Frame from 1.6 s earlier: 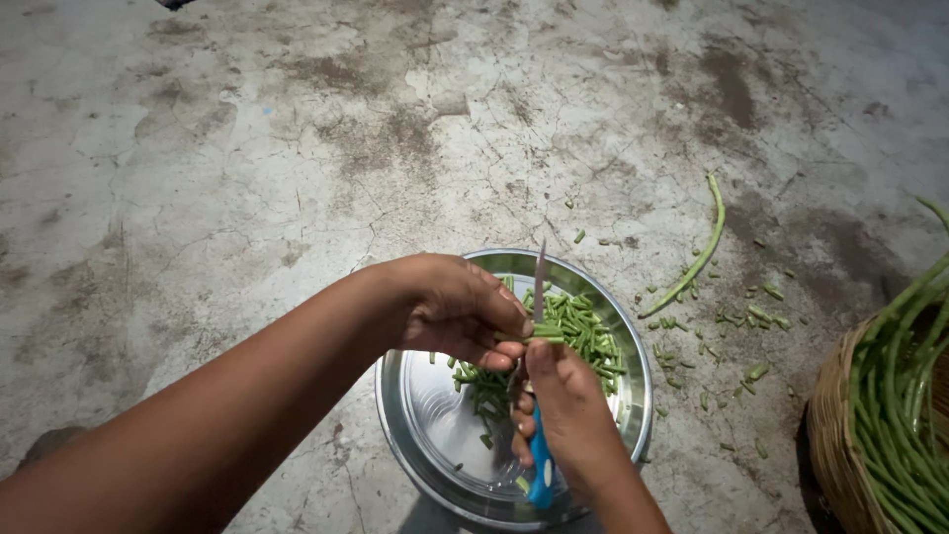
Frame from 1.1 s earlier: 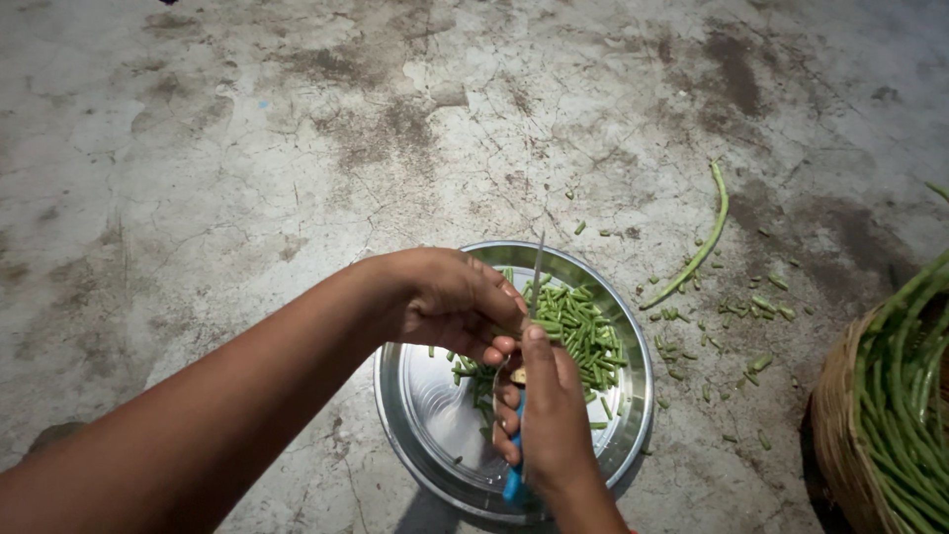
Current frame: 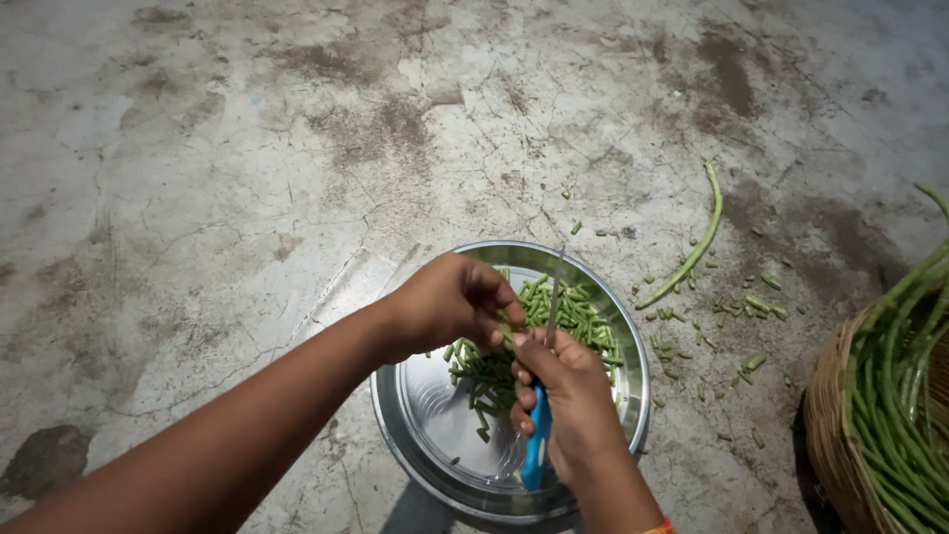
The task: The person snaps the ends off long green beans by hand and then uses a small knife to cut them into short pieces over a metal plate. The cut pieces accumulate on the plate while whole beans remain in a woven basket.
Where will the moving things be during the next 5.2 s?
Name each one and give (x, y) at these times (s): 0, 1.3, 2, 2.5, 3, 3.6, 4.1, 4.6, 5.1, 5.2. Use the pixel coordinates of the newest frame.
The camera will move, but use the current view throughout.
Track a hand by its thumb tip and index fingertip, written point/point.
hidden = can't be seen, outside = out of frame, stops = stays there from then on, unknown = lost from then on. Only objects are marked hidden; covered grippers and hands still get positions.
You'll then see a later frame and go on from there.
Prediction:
small knife with blue handle: (544, 363) (556, 340) (534, 358) (526, 392) (609, 341) (640, 326) (592, 330) (596, 318) (663, 286) (661, 284)
small bunch of short green bean lengths: (507, 332) (512, 325) (518, 303) (506, 315) hidden hidden hidden hidden hidden hidden
left hand: (497, 334)/(513, 321) (509, 307)/(515, 292) (518, 311)/(512, 294) (502, 324)/(504, 302) (482, 310)/(511, 293) (482, 310)/(524, 288) (434, 299)/(476, 286) (444, 307)/(481, 294) (491, 256)/(525, 244) (492, 258)/(525, 241)
right hand: (521, 339)/(521, 345) (527, 328)/(528, 325) (531, 319)/(514, 345) (519, 321)/(513, 369) (570, 332)/(609, 351) (611, 340)/(616, 326) (578, 347)/(581, 328) (570, 334)/(573, 314) (632, 292)/(623, 281) (636, 294)/(623, 280)

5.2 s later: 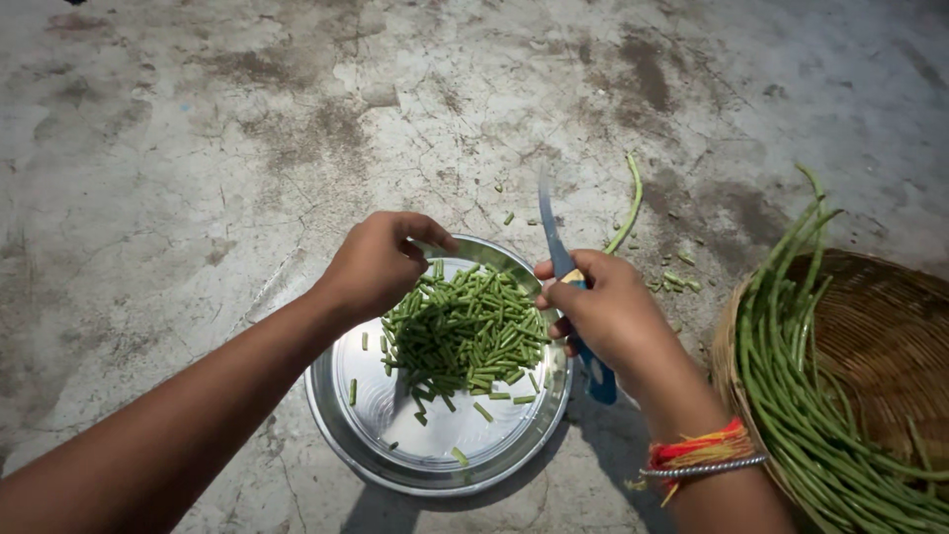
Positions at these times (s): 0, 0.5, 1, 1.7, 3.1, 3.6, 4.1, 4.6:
small knife with blue handle: (572, 279) (547, 296) (535, 293) outside outside outside hidden hidden
long green bean: hidden hidden hidden (855, 323) (855, 257) (889, 331) (848, 302) (843, 316)
left hand: (416, 266)/(447, 248) (431, 307)/(456, 284) (458, 323)/(467, 316) (844, 316)/(888, 319) (866, 252)/(863, 267) (907, 340)/(888, 346) (820, 293)/(826, 295) (823, 290)/(842, 287)
right hand: (550, 290)/(539, 278) (532, 307)/(519, 297) (524, 305)/(516, 296) outside/(948, 309) outside outside (823, 366)/(852, 372) (799, 363)/(816, 378)

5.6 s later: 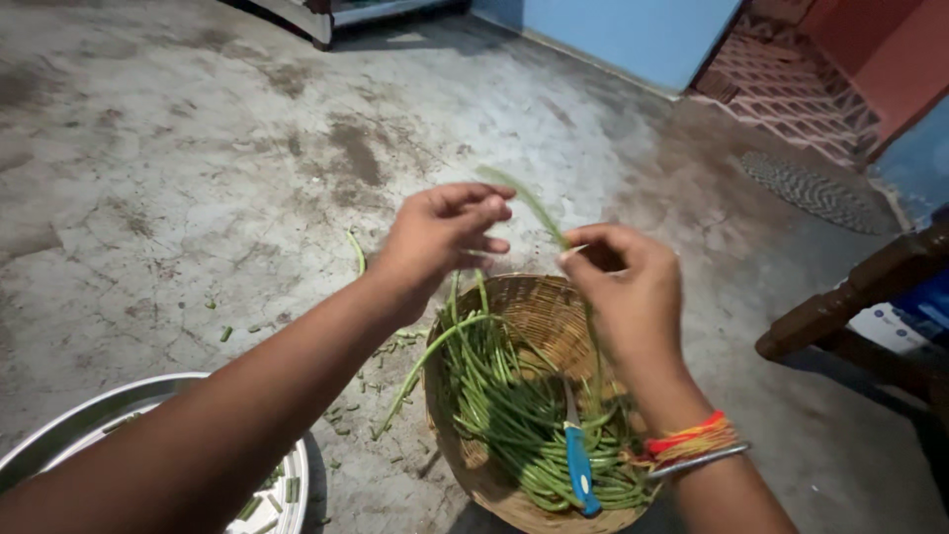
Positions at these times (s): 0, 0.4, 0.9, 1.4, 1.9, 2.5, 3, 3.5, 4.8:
long green bean: (578, 274) (505, 283) (478, 236) (385, 252) (303, 271) (397, 313) (548, 396) (552, 401) hidden
long green bean: (485, 304) (485, 304) (485, 304) (485, 304) (485, 304) (485, 304) (485, 304) (517, 244) (222, 197)
left hand: (496, 210)/(508, 201) (424, 167)/(428, 175) (394, 191)/(395, 196) (348, 215)/(369, 221) (301, 222)/(302, 229) (382, 235)/(410, 225) (455, 291)/(469, 272) (472, 252)/(478, 241) (203, 153)/(211, 166)
right hand: (566, 259)/(569, 243) (498, 269)/(497, 257) (494, 248)/(485, 238) (399, 245)/(402, 261) (329, 259)/(343, 273) (399, 224)/(395, 250) (519, 301)/(534, 281) (520, 248)/(525, 253) (307, 240)/(307, 235)

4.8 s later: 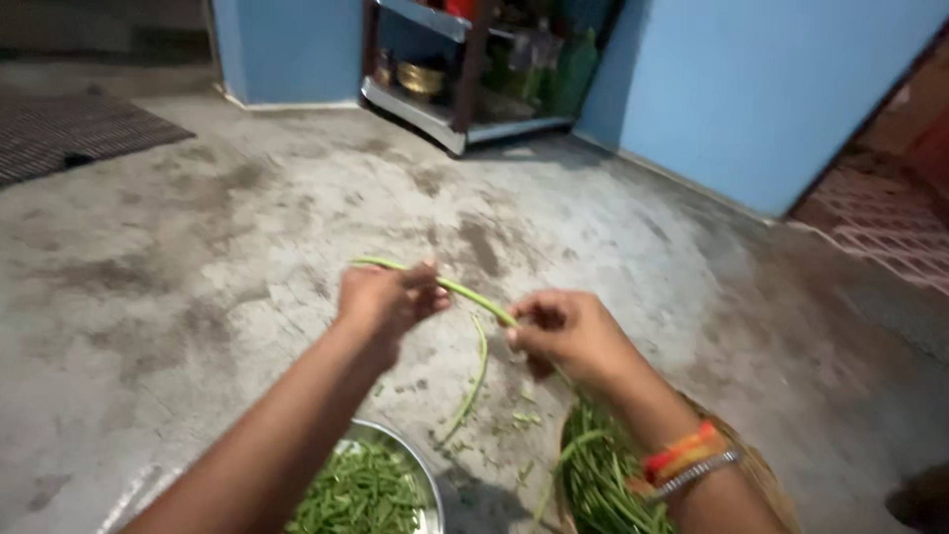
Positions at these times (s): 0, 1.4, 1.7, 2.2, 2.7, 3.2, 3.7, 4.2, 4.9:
long green bean: (497, 311) (644, 339) (708, 359) (677, 412) (617, 464) (604, 450) (589, 387) (589, 386) (625, 432)
left hand: (432, 266)/(429, 273) (605, 307)/(601, 296) (605, 286)/(609, 231) (558, 299)/(558, 301) (528, 331)/(528, 328) (537, 309)/(523, 344) (545, 318)/(547, 312) (560, 328)/(564, 304) (575, 336)/(569, 316)
right hand: (507, 337)/(501, 332) (667, 193)/(647, 191) (637, 244)/(621, 259) (574, 310)/(581, 330) (544, 338)/(558, 352) (543, 321)/(558, 335) (554, 333)/(558, 334) (578, 325)/(573, 335) (590, 321)/(588, 341)

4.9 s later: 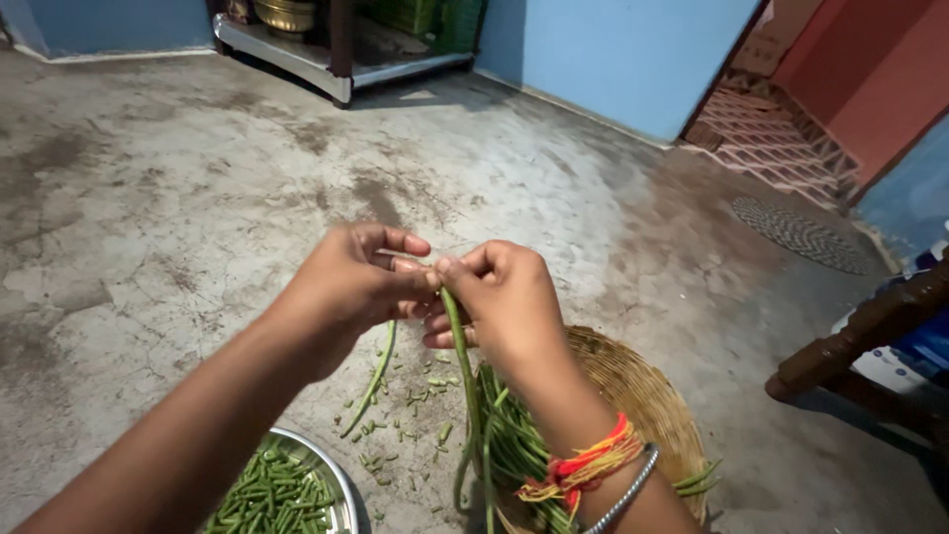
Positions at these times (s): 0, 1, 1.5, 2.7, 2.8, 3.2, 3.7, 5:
long green bean: (469, 386) (434, 383) (477, 445) (486, 451) (491, 452) (457, 389) (472, 425) (452, 428)
left hand: (431, 280)/(427, 257) (406, 268)/(404, 276) (420, 270)/(411, 277) (416, 282)/(407, 306) (417, 280)/(407, 300) (410, 276)/(417, 274) (416, 280)/(417, 290) (413, 277)/(410, 279)
right hand: (447, 260)/(449, 283) (417, 284)/(424, 288) (448, 293)/(442, 295) (414, 304)/(428, 303) (415, 303)/(429, 303) (426, 287)/(428, 290) (433, 284)/(423, 304) (422, 292)/(431, 309)

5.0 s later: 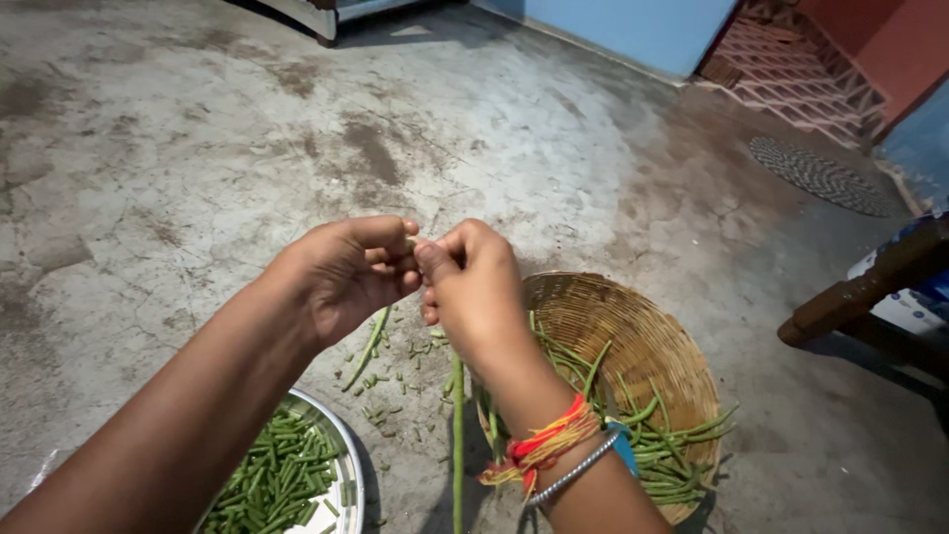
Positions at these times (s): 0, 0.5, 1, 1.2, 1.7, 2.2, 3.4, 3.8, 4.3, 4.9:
long green bean: (458, 386) (462, 388) (459, 358) (460, 359) (477, 371) (476, 370) (493, 413) (481, 358) (484, 358) (495, 407)
left hand: (411, 227)/(408, 229) (423, 245)/(419, 244) (420, 234)/(423, 210) (422, 232)/(423, 208) (421, 239)/(435, 231) (424, 235)/(429, 234) (450, 229)/(439, 263) (423, 245)/(434, 241) (416, 253)/(428, 236) (417, 257)/(418, 256)
right hand: (421, 243)/(432, 261) (437, 247)/(432, 270) (437, 230)/(430, 254) (445, 220)/(427, 246) (436, 224)/(428, 260) (433, 246)/(440, 258) (436, 261)/(452, 262) (448, 255)/(448, 249) (448, 262)/(445, 256) (429, 265)/(431, 259)

